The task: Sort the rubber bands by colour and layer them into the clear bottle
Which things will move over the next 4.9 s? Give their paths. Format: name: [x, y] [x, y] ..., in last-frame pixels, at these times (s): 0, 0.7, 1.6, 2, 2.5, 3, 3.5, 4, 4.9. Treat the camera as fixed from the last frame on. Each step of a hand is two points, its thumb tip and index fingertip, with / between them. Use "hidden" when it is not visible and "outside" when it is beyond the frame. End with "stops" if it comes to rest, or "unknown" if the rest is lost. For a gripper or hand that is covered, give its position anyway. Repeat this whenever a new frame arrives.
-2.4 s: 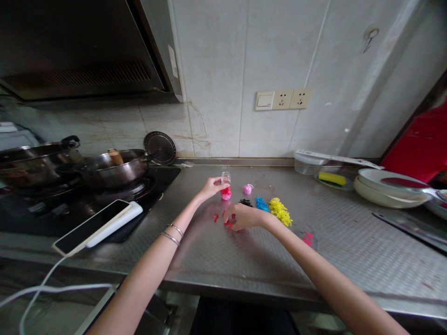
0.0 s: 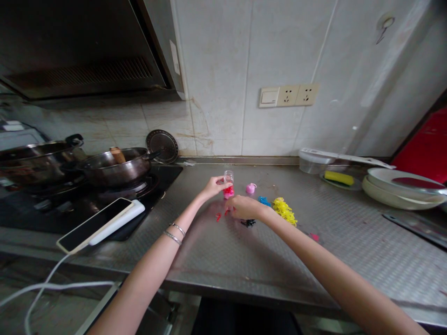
small clear bottle: [228, 185] [228, 184] [228, 185] [228, 185] [228, 186] [228, 186] [229, 187] [232, 185] [245, 184]
bunch of red rubber bands: [218, 217] [218, 217] [218, 217] [218, 218] [229, 171] [229, 171] hidden hidden hidden
left hand: [232, 185]/[232, 181] [232, 184]/[232, 181] [232, 185]/[232, 181] [232, 185]/[232, 181] [231, 184]/[232, 181] [231, 185]/[233, 181] [232, 184]/[232, 181] [233, 187]/[230, 175] [249, 226]/[246, 218]
right hand: [235, 213]/[228, 214] [224, 214]/[220, 215] [223, 219]/[217, 219] [224, 218]/[218, 221] [238, 171]/[230, 171] [233, 172]/[226, 170] [230, 177]/[230, 172] [232, 180]/[233, 175] [244, 182]/[245, 174]

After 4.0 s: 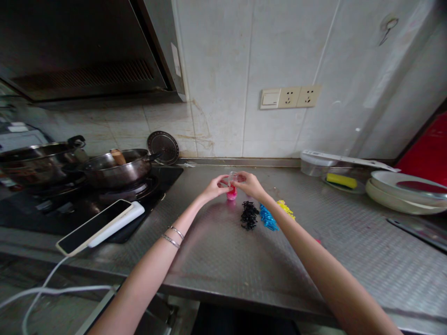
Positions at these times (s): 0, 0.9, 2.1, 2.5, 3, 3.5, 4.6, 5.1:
small clear bottle: [233, 187] [245, 186] stops
bunch of black rubber bands: hidden hidden [244, 214] [239, 183] [242, 172] [245, 174] hidden hidden
left hand: [233, 189]/[230, 177] [249, 229]/[246, 221] [242, 215]/[243, 215] [236, 185]/[235, 185] [238, 172]/[238, 173] [242, 173]/[243, 174] [244, 166]/[246, 167] [244, 198]/[245, 189]
right hand: [232, 182]/[233, 177] [244, 185]/[246, 176] [244, 188]/[245, 181] stops

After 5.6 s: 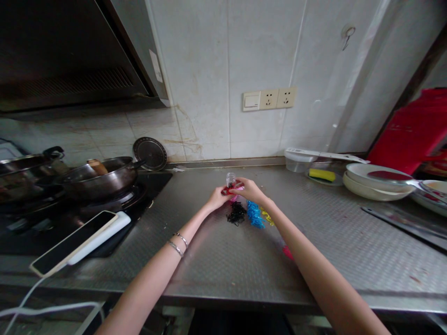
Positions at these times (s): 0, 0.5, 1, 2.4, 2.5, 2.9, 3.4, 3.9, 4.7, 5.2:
bunch of black rubber bands: hidden hidden [236, 210] [229, 171] [229, 172] [231, 177] hidden hidden hidden hidden
right hand: [232, 190]/[231, 182] [243, 213]/[235, 206] [241, 211]/[234, 210] [231, 170]/[228, 168] [231, 171]/[228, 170] [231, 173]/[229, 173] [237, 168]/[233, 169] [231, 190]/[231, 183] [238, 185]/[239, 177] [238, 186]/[239, 179]

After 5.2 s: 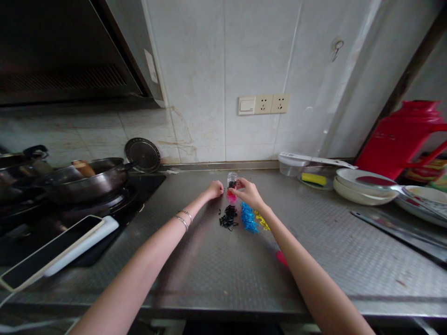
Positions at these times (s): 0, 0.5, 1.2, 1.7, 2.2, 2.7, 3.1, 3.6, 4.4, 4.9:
black rubber band: hidden [218, 187] [224, 178] hidden hidden hidden hidden hidden hidden hidden
right hand: [232, 190]/[233, 182] [226, 193]/[227, 184] [225, 193]/[226, 184] [225, 193]/[226, 184] [225, 194]/[225, 184] [225, 194]/[225, 184] [238, 200]/[234, 198] [234, 212]/[229, 210] [235, 211]/[231, 213] [234, 209]/[229, 209]

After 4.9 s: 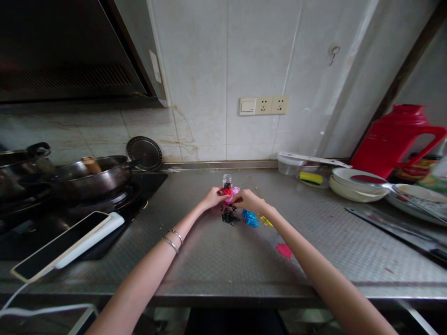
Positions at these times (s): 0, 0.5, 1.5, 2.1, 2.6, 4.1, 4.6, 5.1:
bunch of black rubber bands: [232, 207] [233, 180] [227, 179] [228, 182] hidden hidden hidden hidden
bunch of black rubber bands: hidden hidden hidden hidden hidden [221, 206] [225, 217] [224, 216]
left hand: [230, 196]/[229, 192] [229, 197]/[230, 193] [230, 197]/[230, 193] [230, 197]/[229, 193] [221, 197]/[219, 189] [220, 206]/[221, 206] [226, 219]/[226, 215] [224, 218]/[224, 218]
right hand: [236, 205]/[231, 205] [236, 179]/[233, 178] [227, 174]/[230, 177] [225, 177]/[227, 168] [226, 187]/[229, 175] [227, 189]/[227, 179] stops

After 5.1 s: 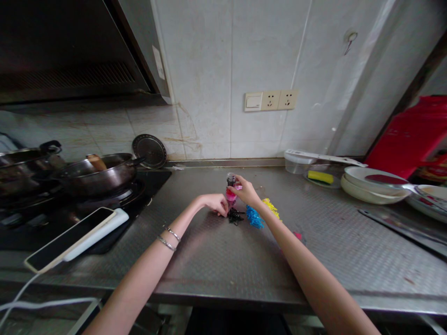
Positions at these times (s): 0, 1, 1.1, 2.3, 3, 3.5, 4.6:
bunch of black rubber bands: [227, 215] [231, 174] [231, 175] hidden hidden hidden hidden
bunch of black rubber bands: hidden hidden hidden [227, 214] [225, 212] [224, 213] [230, 174]
left hand: [226, 217]/[227, 217] [230, 174]/[231, 175] [231, 173]/[231, 174] [225, 214]/[226, 212] [224, 215]/[223, 215] [219, 217]/[219, 218] [226, 172]/[228, 174]
right hand: [230, 188]/[231, 177] [230, 188]/[230, 178] [231, 188]/[230, 178] [231, 188]/[233, 175] [244, 198]/[240, 197] [236, 218]/[232, 216] unknown

